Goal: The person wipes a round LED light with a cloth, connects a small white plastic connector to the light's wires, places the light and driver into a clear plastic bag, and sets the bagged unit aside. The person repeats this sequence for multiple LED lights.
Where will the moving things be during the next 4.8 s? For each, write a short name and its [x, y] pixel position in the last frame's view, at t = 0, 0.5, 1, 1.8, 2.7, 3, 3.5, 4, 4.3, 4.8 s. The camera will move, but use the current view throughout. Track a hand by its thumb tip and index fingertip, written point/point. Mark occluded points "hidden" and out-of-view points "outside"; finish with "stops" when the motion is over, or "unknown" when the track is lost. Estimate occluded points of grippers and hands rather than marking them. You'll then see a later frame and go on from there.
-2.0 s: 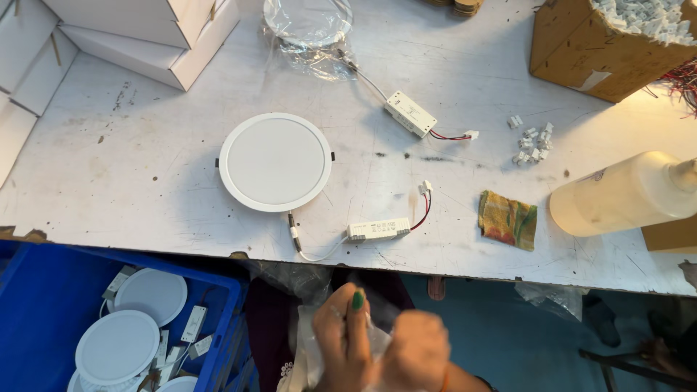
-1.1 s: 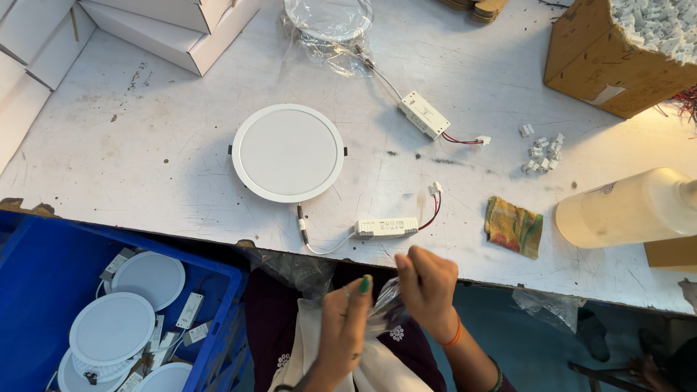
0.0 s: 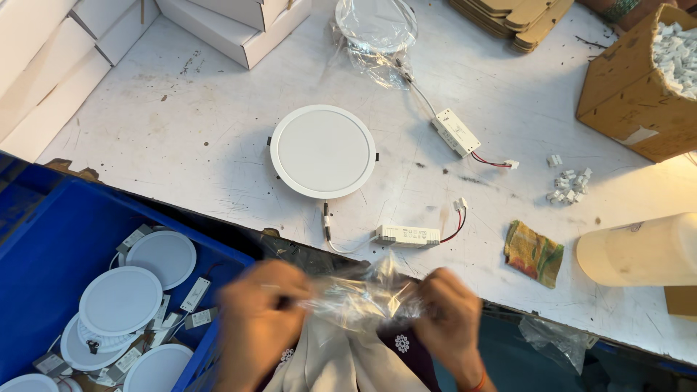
round white LED light: [323, 151] [323, 151] [323, 151] [404, 192] [435, 277] [427, 284] [426, 273] [424, 260] [421, 266] [415, 251]
white LED driver with wires: [408, 235] [408, 235] [408, 235] [407, 227] [433, 267] [428, 273] [427, 274] [422, 274] [422, 279] [416, 271]
clear plastic bag: [362, 298] [342, 295] [192, 243] [307, 158] [414, 194] [403, 199] [391, 207] [375, 222] [380, 219] [390, 218]
left hand: [311, 290]/[302, 292] [281, 319]/[287, 312] [184, 293]/[158, 268] [304, 182]/[330, 127] [416, 212]/[453, 168] [404, 196]/[448, 166] [404, 219]/[439, 194] [389, 241]/[418, 215] [397, 240]/[421, 209] [371, 238]/[406, 217]
right hand: [417, 293]/[422, 302] [391, 289]/[428, 233] [366, 225]/[350, 187] [413, 186]/[415, 168] [444, 254]/[416, 201] [435, 264]/[410, 207] [436, 253]/[420, 202] [433, 241]/[421, 206] [430, 248]/[417, 211] [427, 233]/[420, 208]

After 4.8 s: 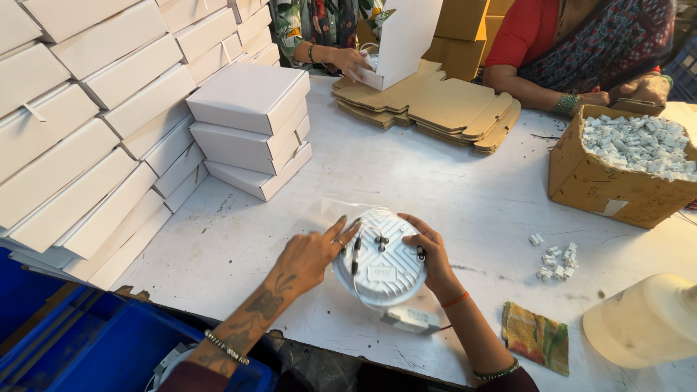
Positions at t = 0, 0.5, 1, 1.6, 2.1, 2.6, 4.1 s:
round white LED light: [380, 259] [360, 244] [391, 236] [374, 246] [369, 249] [368, 251] [314, 195]
white LED driver with wires: [412, 319] [400, 318] [413, 327] [426, 329] [426, 329] [426, 329] [331, 200]
clear plastic bag: [343, 221] [356, 231] [394, 242] [369, 230] [374, 247] [377, 249] [323, 194]
left hand: [320, 255]/[367, 216] [399, 266]/[412, 215] [379, 317]/[415, 277] [372, 225]/[352, 180] [406, 265]/[420, 234] [398, 278]/[415, 259] [281, 263]/[282, 258]
right hand: [399, 233]/[389, 206] [383, 245]/[399, 210] [407, 233]/[421, 213] [394, 241]/[406, 208] [399, 243]/[395, 230] [404, 259]/[397, 226] [309, 234]/[301, 232]

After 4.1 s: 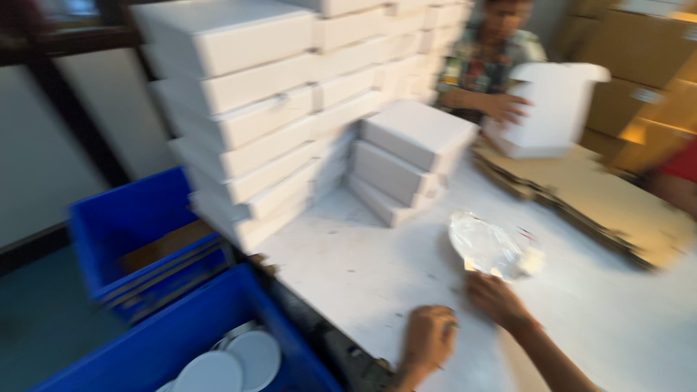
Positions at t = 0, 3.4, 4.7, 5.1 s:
round white LED light: [482, 244] [451, 195] stops
white LED driver with wires: [531, 260] [528, 242] stops
clear plastic bag: [490, 245] [458, 202] stops
yellow-green patterned cloth: hidden outside [482, 379] [449, 314]
left hand: [467, 315]/[468, 309] [286, 254]/[293, 251] [433, 315]/[436, 339] [424, 316]/[422, 355]
right hand: [468, 285]/[458, 279] outside outside/[483, 364] [437, 343]/[449, 310]

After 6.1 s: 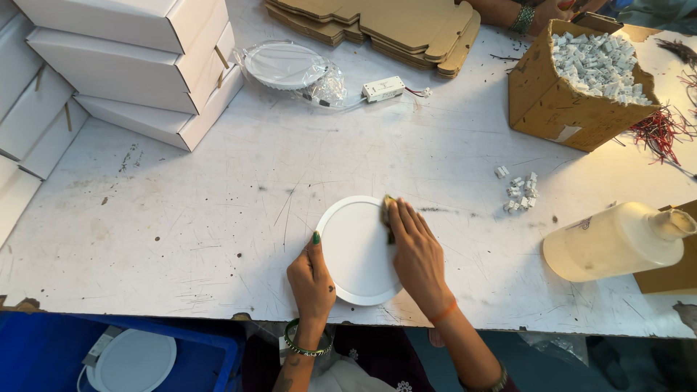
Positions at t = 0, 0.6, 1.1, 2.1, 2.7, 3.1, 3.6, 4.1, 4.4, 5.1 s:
yellow-green patterned cloth: [389, 216] [346, 267] [349, 228] [381, 285] [348, 204] [374, 209] [383, 300] [401, 229] [411, 269] [462, 280]
round white LED light: [363, 250] [363, 245] [364, 246] [367, 249] [367, 256] [366, 259] [368, 252] [361, 260] [359, 264] [288, 212]
left hand: [315, 237]/[328, 269] [311, 238]/[327, 266] [312, 235]/[323, 272] [317, 236]/[326, 269] [304, 241]/[319, 277] [302, 243]/[315, 280] [319, 238]/[329, 268] [314, 246]/[319, 283] [309, 247]/[312, 287] [268, 243]/[269, 223]
right hand: [409, 238]/[392, 201] [369, 277]/[330, 253] [373, 254]/[343, 225] [411, 298]/[372, 283] [373, 220]/[336, 202] [394, 234]/[361, 206] [412, 323]/[372, 311] [433, 248]/[392, 225] [435, 291]/[403, 263] [497, 272]/[464, 254]

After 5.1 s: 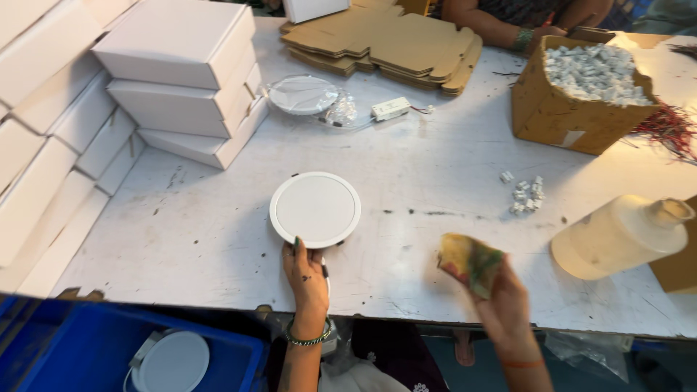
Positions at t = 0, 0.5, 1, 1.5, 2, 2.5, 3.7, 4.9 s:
yellow-green patterned cloth: [470, 262] [493, 241] stops
round white LED light: [315, 209] [307, 202] [290, 198] [313, 197] stops
grey-ended LED driver with wires: hidden [324, 341] [366, 312] [397, 264] [393, 263] [364, 261] [363, 258] [363, 255]
small white plastic connector: hidden hidden hidden hidden [520, 204] [440, 258] stops
left hand: [298, 231]/[299, 217] [300, 227]/[297, 211] [290, 224]/[266, 207] [318, 247]/[306, 230] [459, 272]/[452, 266] [426, 263]/[423, 262] [428, 262]/[425, 262] [427, 260]/[430, 260]
right hand: [504, 255]/[474, 243] [342, 359]/[343, 320] [381, 309]/[367, 289] [502, 233]/[497, 223] [513, 214]/[511, 199] [443, 259]/[436, 253] [446, 264]/[441, 253] [439, 264]/[439, 250]

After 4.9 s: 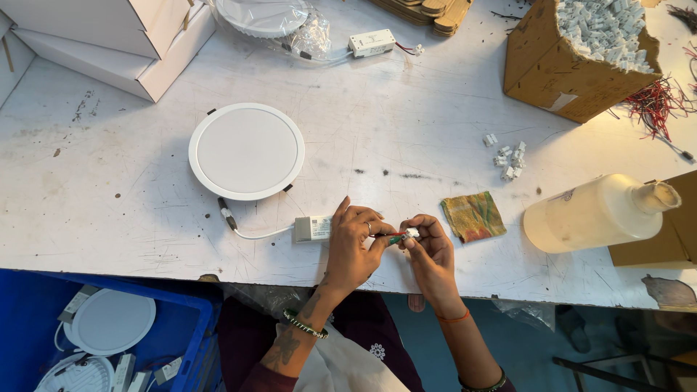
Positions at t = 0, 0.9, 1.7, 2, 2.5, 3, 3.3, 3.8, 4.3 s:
grey-ended LED driver with wires: [317, 228] [315, 229] [317, 228] [318, 228] [322, 225] [346, 194] [351, 175] [336, 135] [336, 135]
small white plastic connector: [411, 233] [410, 231] [410, 236] [409, 236] [416, 220] [419, 214] [372, 93] stops
left hand: [394, 236]/[396, 236] [386, 231]/[390, 224] [391, 234]/[392, 233] [392, 236]/[393, 235] [380, 237]/[382, 222] [361, 238]/[358, 220] [362, 226]/[354, 199] [301, 242]/[301, 225] [240, 342]/[245, 331]
right hand: [406, 240]/[408, 224] [415, 236]/[408, 226] [408, 241]/[404, 231] [405, 242]/[400, 233] [423, 228]/[421, 218] [418, 227]/[424, 202] [420, 227]/[429, 204] [415, 235]/[409, 230] [293, 316]/[285, 302]

